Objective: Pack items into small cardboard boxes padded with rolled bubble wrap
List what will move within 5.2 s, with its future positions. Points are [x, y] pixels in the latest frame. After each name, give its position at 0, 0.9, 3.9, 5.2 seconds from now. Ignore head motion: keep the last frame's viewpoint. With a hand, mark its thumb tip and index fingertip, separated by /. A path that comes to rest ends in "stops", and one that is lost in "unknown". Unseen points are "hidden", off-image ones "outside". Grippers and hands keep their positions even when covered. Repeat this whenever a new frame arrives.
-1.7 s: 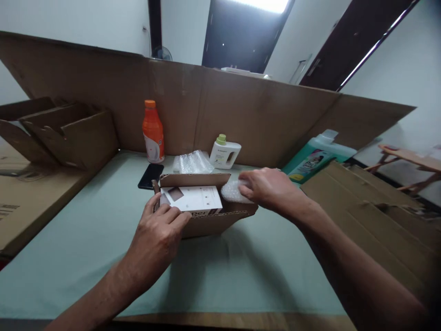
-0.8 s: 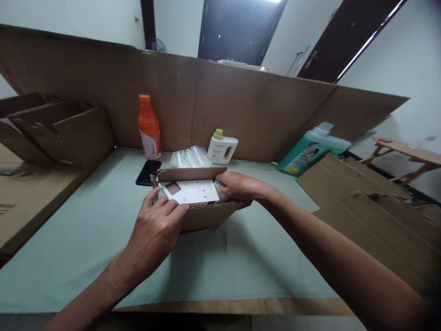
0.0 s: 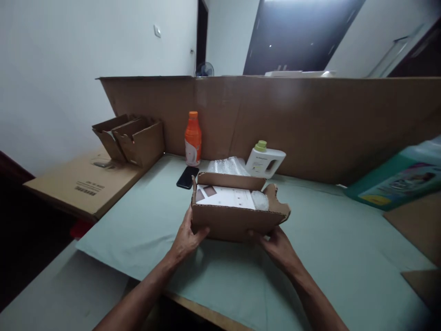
cardboard box with white carton inside: [234, 216] [222, 227] [74, 154] [133, 163]
small bubble wrap roll: [260, 200] [253, 212] hidden hidden
square bubble wrap sheet: [229, 166] [229, 166] [229, 166] [227, 230]
left hand: [209, 225]/[200, 205] [195, 246]/[184, 221] [103, 189]/[86, 179] [214, 218]/[211, 210]
right hand: [250, 229]/[254, 224] [242, 246]/[247, 238] [185, 216]/[182, 211] [241, 217]/[239, 218]

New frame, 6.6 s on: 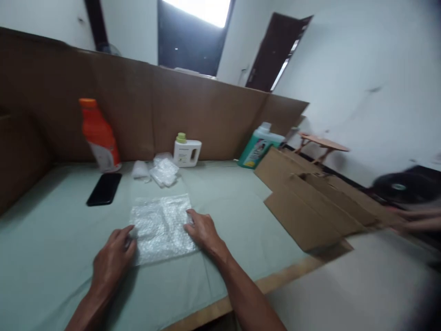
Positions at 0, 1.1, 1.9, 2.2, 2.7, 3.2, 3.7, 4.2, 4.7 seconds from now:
square bubble wrap sheet: [163, 228] [168, 226] [202, 292] [193, 274] [175, 254] [178, 245] [170, 272] [169, 297] [174, 288]
cardboard box with cracker packet inside: [353, 200] [233, 196] [175, 197] [166, 195] [174, 194] [172, 189] [169, 186] stops
left hand: [133, 238]/[135, 228] [146, 243]/[149, 231] [150, 322]/[162, 318] [152, 289]/[163, 283] [146, 237]/[152, 236] [146, 229]/[151, 230] [127, 278]/[136, 260] [134, 287]/[154, 268] [153, 294]/[164, 268]
right hand: [189, 224]/[187, 212] [240, 189]/[237, 186] [188, 192]/[178, 190] [190, 200]/[181, 195] [191, 211]/[194, 202] [189, 205]/[192, 201] [208, 254]/[200, 240] [201, 299]/[191, 291] [190, 274]/[181, 261]

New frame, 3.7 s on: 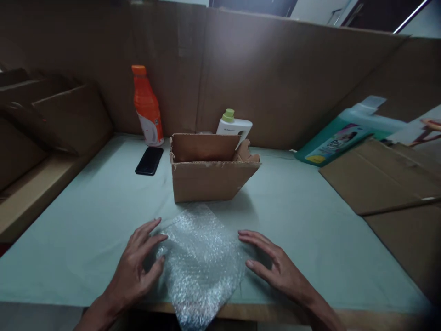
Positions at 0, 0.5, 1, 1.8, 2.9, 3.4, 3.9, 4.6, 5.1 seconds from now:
square bubble wrap sheet: [200, 260] [196, 283] [201, 276] [205, 264] [208, 258] [195, 263] [192, 272] [196, 256] [196, 265]
left hand: [161, 251]/[170, 238] [166, 258]/[184, 248] [181, 271]/[193, 251] [163, 288]/[175, 281] [171, 246]/[173, 234] [169, 234]/[186, 217] [170, 309]/[189, 291] [182, 263]/[183, 257] [180, 279]/[192, 264]
right hand: [243, 257]/[235, 238] [228, 298]/[219, 287] [219, 267]/[211, 252] [244, 297]/[233, 292] [240, 253]/[241, 247] [192, 308]/[176, 295] outside/[192, 297] [219, 287]/[216, 270] [207, 272]/[199, 269]

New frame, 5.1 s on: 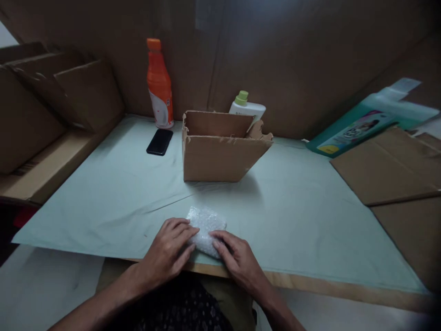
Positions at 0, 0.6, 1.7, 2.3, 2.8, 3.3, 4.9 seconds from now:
square bubble wrap sheet: [205, 231] [210, 225] [264, 197] [205, 123] [201, 127] [201, 134] [243, 195]
cardboard box with cracker packet inside: [220, 151] [220, 151] [225, 155] [223, 153] [221, 155] [224, 153] [212, 201]
left hand: [190, 243]/[201, 231] [198, 221]/[199, 205] [198, 154]/[207, 153] [195, 158]/[206, 158] [191, 156]/[192, 130] [205, 165]/[187, 141] unknown
right hand: [215, 239]/[207, 237] [217, 232]/[220, 217] [281, 207]/[281, 202] [214, 131]/[208, 131] [232, 136]/[233, 130] [238, 165]/[245, 157] [196, 281]/[197, 251]

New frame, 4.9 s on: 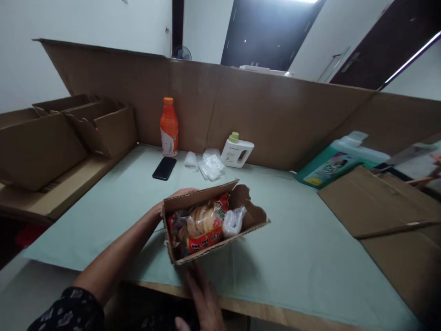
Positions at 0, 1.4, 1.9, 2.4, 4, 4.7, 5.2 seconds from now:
square bubble wrap sheet: [234, 221] [185, 182] hidden hidden hidden hidden hidden
cardboard box with cracker packet inside: [207, 225] [162, 193] [40, 147] [89, 160] stops
cardboard box with red snack bags inside: [407, 271] hidden hidden hidden outside [256, 243] [217, 237]
right hand: [189, 310]/[191, 275] [185, 205]/[193, 195] [96, 164]/[107, 148] [96, 198]/[97, 186] outside [310, 254]/[294, 251] [257, 260]/[256, 231]

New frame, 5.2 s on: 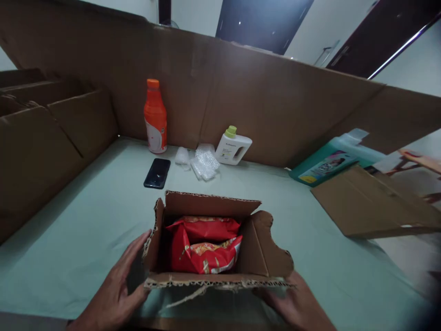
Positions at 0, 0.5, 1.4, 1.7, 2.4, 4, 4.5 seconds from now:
cardboard box with red snack bags inside: [212, 250] [231, 196] [229, 198] [228, 191] [218, 168] stops
long bubble wrap strip: [182, 157] [182, 157] [179, 159] [151, 231] [200, 283] [219, 251] [202, 269]
right hand: [259, 280]/[259, 246] [241, 222]/[245, 217] [239, 220]/[240, 218] [238, 218]/[239, 213] [215, 252]/[209, 245] [236, 201]/[232, 201] [211, 201]/[213, 196]

